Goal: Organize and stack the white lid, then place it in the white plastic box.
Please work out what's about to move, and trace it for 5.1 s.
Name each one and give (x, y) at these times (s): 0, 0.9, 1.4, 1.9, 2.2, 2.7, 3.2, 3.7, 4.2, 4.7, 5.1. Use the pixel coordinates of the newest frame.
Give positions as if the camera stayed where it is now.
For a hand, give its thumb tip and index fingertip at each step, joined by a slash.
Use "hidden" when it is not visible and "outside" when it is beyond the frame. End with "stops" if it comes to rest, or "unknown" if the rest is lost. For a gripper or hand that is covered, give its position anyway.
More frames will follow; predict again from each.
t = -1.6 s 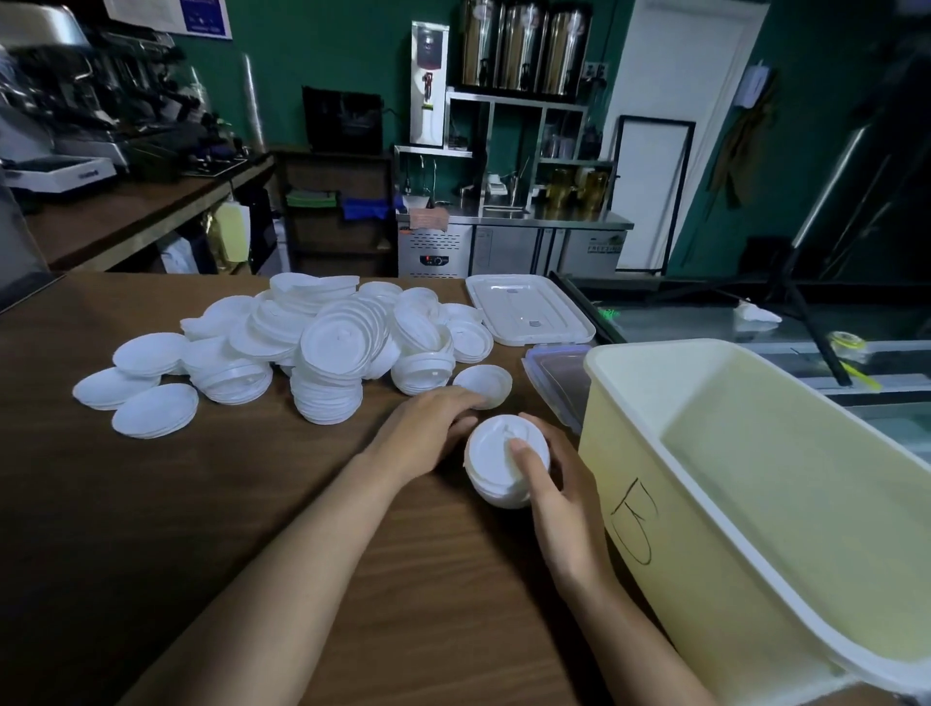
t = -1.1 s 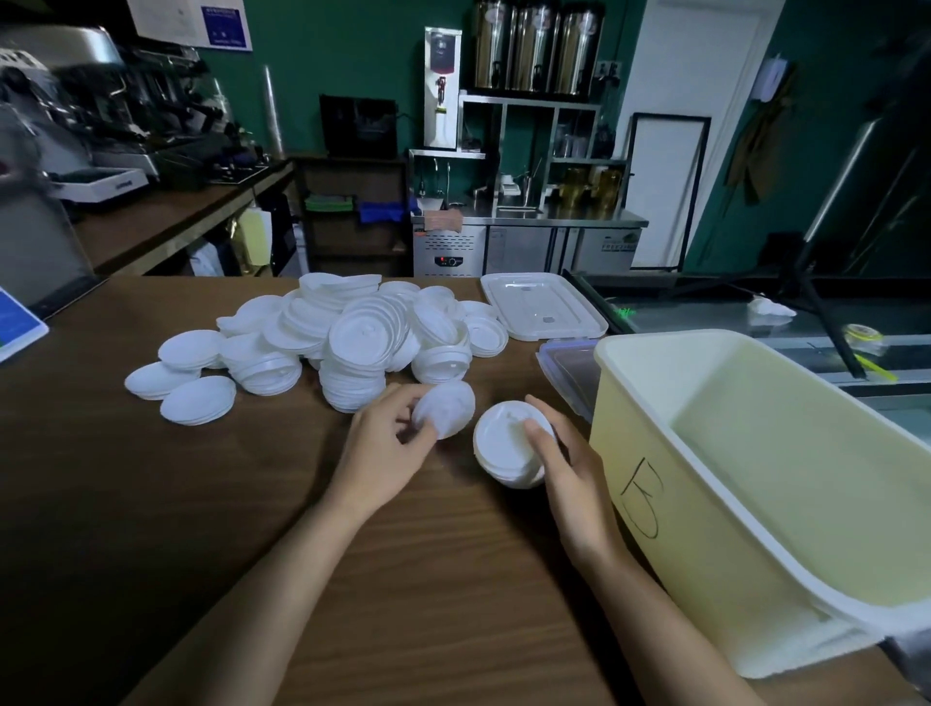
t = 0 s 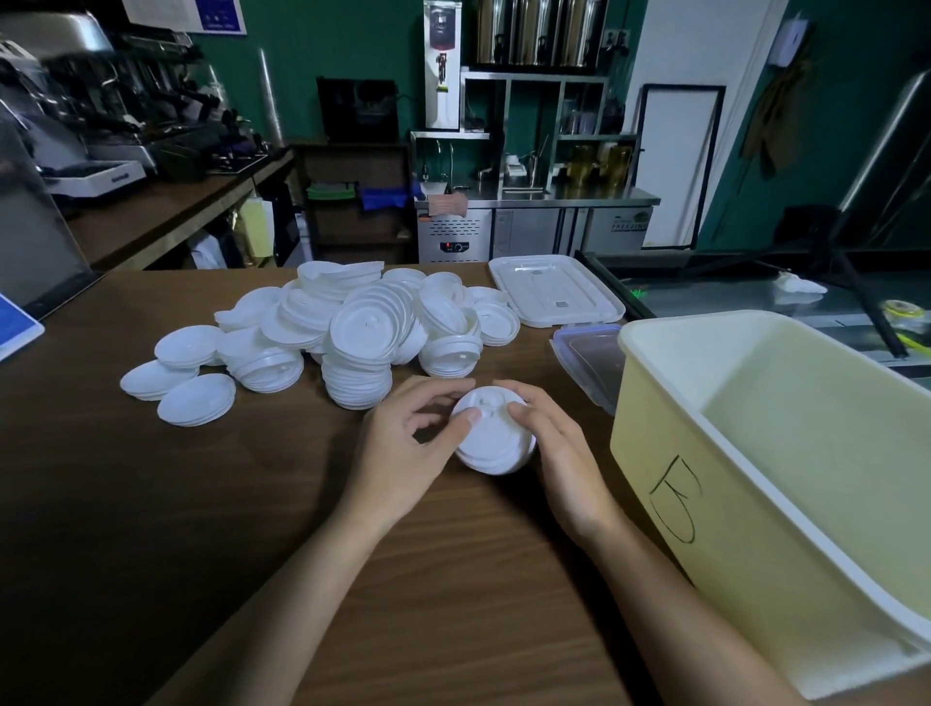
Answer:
stack of white cup lids: (493, 434) (487, 426) (515, 415) (523, 411) (522, 411) (522, 413) (519, 413) (504, 423) (507, 418) (505, 418) (519, 414)
white cup lid: (492, 424) (487, 422) (517, 411) (524, 404) (524, 405) (523, 407) (521, 407) hidden hidden hidden hidden
white cup lid: hidden hidden hidden (462, 346) (464, 360) (429, 385) (437, 377) (499, 415) (507, 412) (505, 410) (520, 407)
left hand: (474, 415)/(474, 383) (487, 445)/(477, 386) (469, 410)/(463, 379) (449, 373)/(450, 326) (444, 378)/(449, 354) (409, 388)/(408, 364) (424, 383)/(415, 357) (468, 404)/(475, 381) (489, 412)/(484, 380) (482, 416)/(479, 374) (438, 440)/(442, 422)
right hand: (514, 410)/(487, 393) (498, 414)/(491, 384) (525, 392)/(517, 373) (536, 386)/(530, 371) (534, 387)/(530, 371) (530, 387)/(526, 369) (527, 388)/(525, 367) (535, 385)/(503, 376) (522, 395)/(508, 379) (516, 399)/(508, 379) (528, 388)/(525, 373)

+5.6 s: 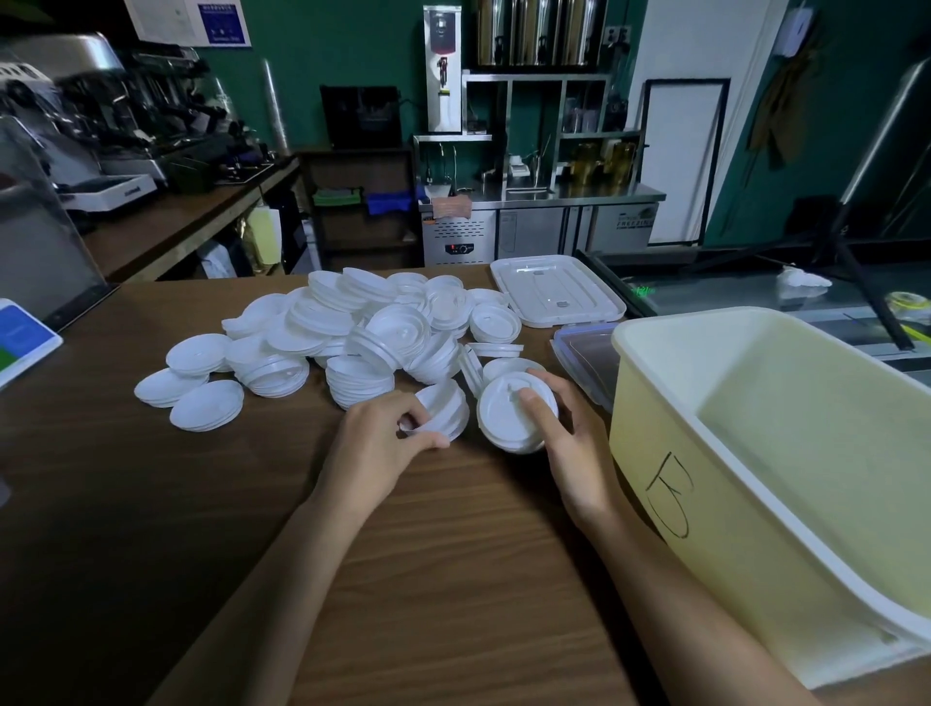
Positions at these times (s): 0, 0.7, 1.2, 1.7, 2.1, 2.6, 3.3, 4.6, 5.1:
white cup lid: (438, 406) (480, 399) (507, 411) (517, 406) (516, 405) (526, 405) hidden hidden hidden
white cup lid: hidden (423, 413) (432, 412) (441, 412) (425, 387) (474, 392) (503, 410) (519, 406) hidden
white cup lid: hidden hidden hidden hidden (442, 427) (442, 427) hidden (463, 389) (498, 406)
left hand: (447, 440)/(423, 432) (459, 402)/(458, 372) (494, 422)/(470, 400) (436, 442)/(448, 426) (429, 400)/(421, 379) (453, 398)/(450, 368) (489, 424)/(462, 415) (441, 405)/(440, 364) (488, 415)/(459, 409)
right hand: (523, 392)/(522, 375) (525, 389)/(517, 378) (507, 402)/(508, 382) (521, 393)/(524, 374) (518, 393)/(521, 375) (519, 393)/(515, 374) (515, 397)/(505, 379) (522, 390)/(515, 373) (513, 395)/(507, 371)

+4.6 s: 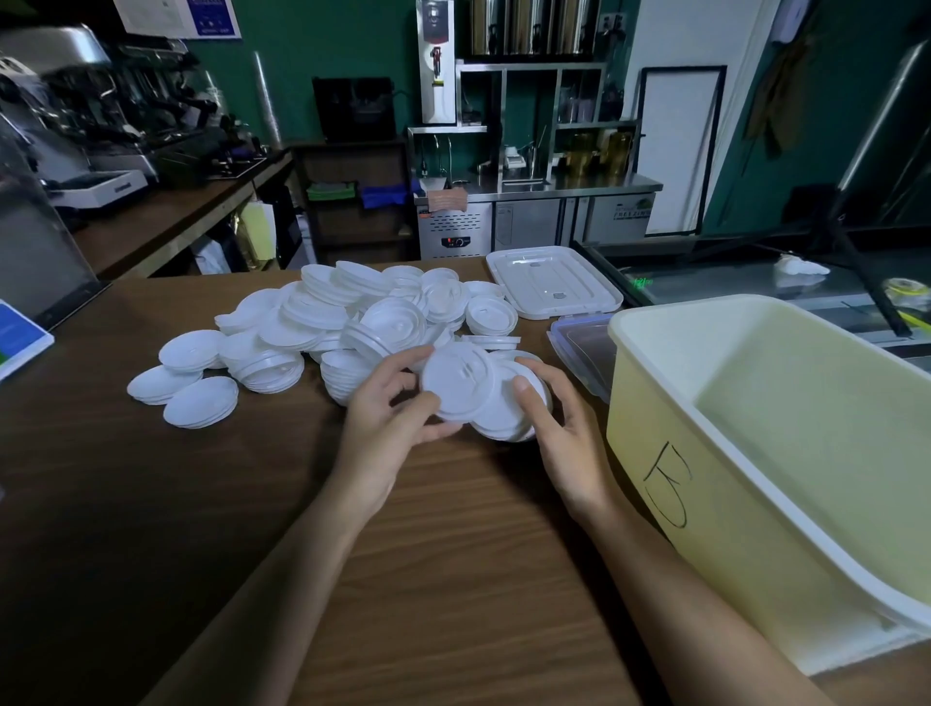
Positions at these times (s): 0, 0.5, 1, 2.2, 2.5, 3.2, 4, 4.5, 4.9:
stack of white cup lids: (509, 405) (496, 406) (488, 417) (491, 416) (491, 416) (503, 406) (498, 417) (488, 421) (489, 420)
white cup lid: (458, 381) (494, 398) (488, 413) (492, 409) (493, 408) (506, 399) hidden hidden hidden
white cup lid: hidden hidden hidden (367, 387) (399, 393) (437, 373) (466, 425) (483, 418) (489, 416)
left hand: (436, 398)/(435, 357) (484, 407)/(455, 402) (481, 419)/(480, 385) (376, 413)/(389, 391) (401, 415)/(417, 389) (401, 365)/(414, 343) (469, 392)/(458, 357) (461, 385)/(453, 374) (472, 403)/(466, 374)
right hand: (518, 382)/(511, 364) (508, 387)/(503, 363) (497, 403)/(492, 373) (494, 401)/(493, 379) (493, 400)/(492, 380) (506, 385)/(505, 368) (502, 388)/(482, 372) stops

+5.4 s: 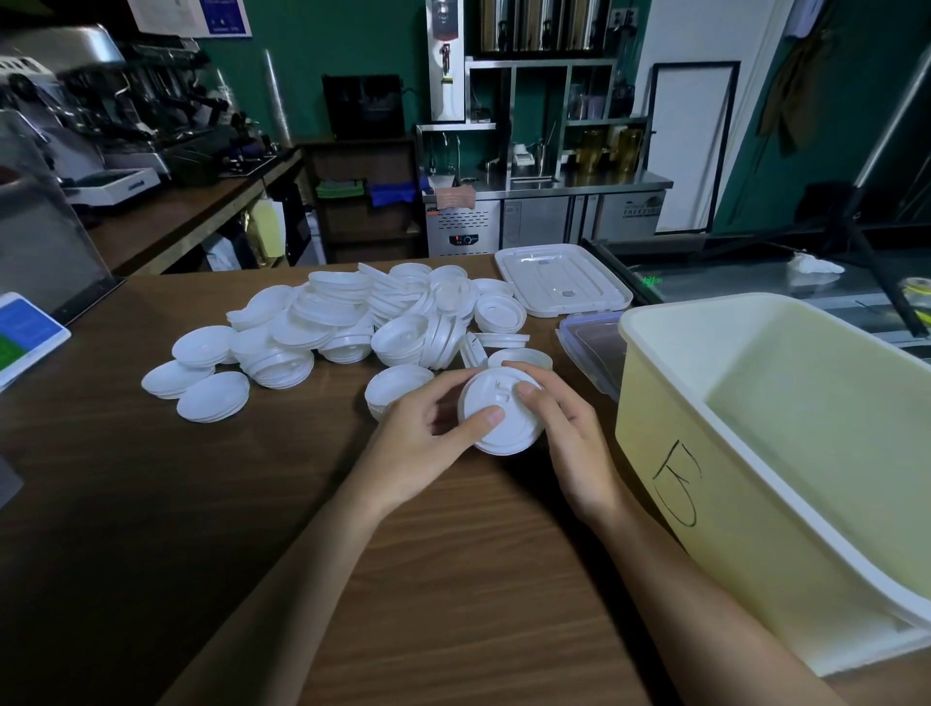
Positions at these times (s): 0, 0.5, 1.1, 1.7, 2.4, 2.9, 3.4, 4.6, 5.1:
white cup lid: (399, 387) (399, 387) (425, 380) (457, 388) (501, 411) (502, 410) (507, 404) (512, 398) hidden
white cup lid: hidden hidden (405, 391) (405, 391) (405, 391) (405, 391) (400, 385) (440, 355) (488, 413)
left hand: (496, 411)/(491, 370) (475, 397)/(464, 369) (425, 394)/(424, 365) (423, 367)/(437, 341) (471, 384)/(477, 371) (478, 390)/(488, 373) (411, 410)/(429, 393) (400, 349)/(403, 310) (465, 388)/(469, 360)
right hand: (522, 389)/(499, 372) (522, 383)/(506, 365) (519, 384)/(505, 366) (511, 389)/(499, 363) (504, 395)/(490, 372) (510, 395)/(496, 376) (516, 387)/(498, 371) stops

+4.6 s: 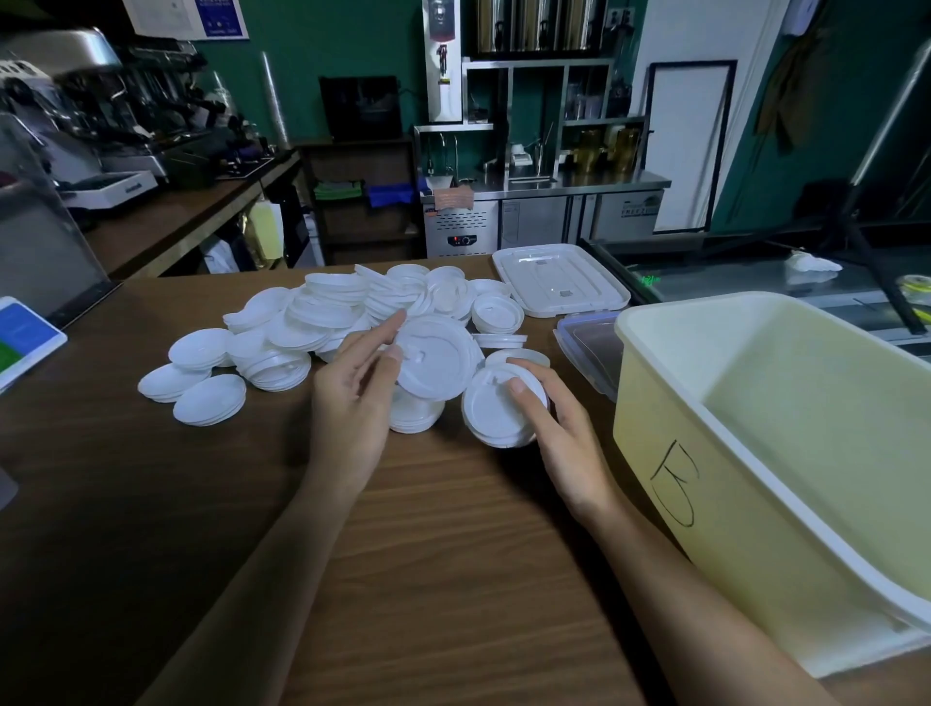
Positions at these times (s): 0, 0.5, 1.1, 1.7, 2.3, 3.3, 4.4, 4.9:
white cup lid: (433, 357) (482, 415) (498, 409) (498, 411) (509, 403) (503, 403) hidden hidden
white cup lid: (412, 408) (412, 408) (412, 408) (412, 408) (413, 397) (430, 362) (488, 401) (496, 406)
left hand: (396, 351)/(399, 312) (462, 389)/(465, 361) (477, 385)/(483, 374) (480, 391)/(488, 380) (410, 425)/(428, 401) (403, 367)/(406, 329) (483, 436)/(477, 364) (507, 447)/(488, 359)

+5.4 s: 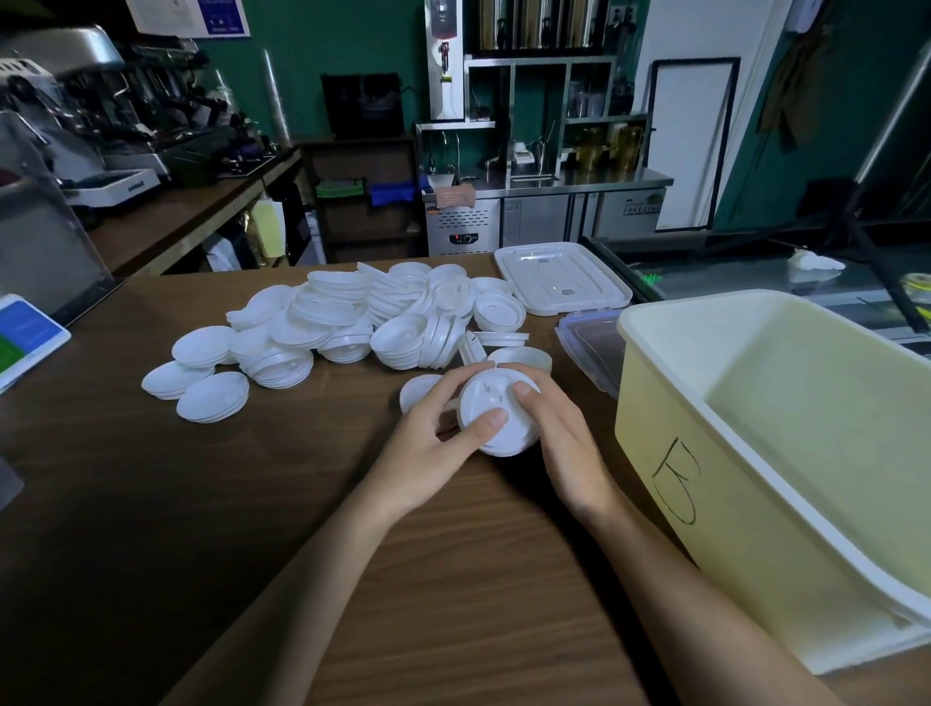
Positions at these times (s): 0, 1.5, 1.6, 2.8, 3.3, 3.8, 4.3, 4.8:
stack of white cup lids: (500, 413) (489, 439) (532, 397) (702, 401) (682, 419) (678, 422) (687, 425) (725, 419)
white cup lid: (500, 408) (492, 402) (534, 357) (711, 369) (690, 391) (685, 394) (696, 399) hidden
left hand: (505, 413)/(495, 366) (493, 439)/(464, 366) (549, 401)/(491, 323) (722, 397)/(693, 341) (696, 417)/(642, 375) (693, 419)/(642, 374) (701, 424)/(657, 379) (715, 361)/(692, 315)
right hand: (519, 385)/(490, 371) (527, 357)/(485, 386) (564, 305)/(514, 346) (698, 356)/(678, 372) (704, 444)/(674, 384) (697, 453)/(682, 404) (709, 453)/(695, 401) (741, 386)/(721, 326)

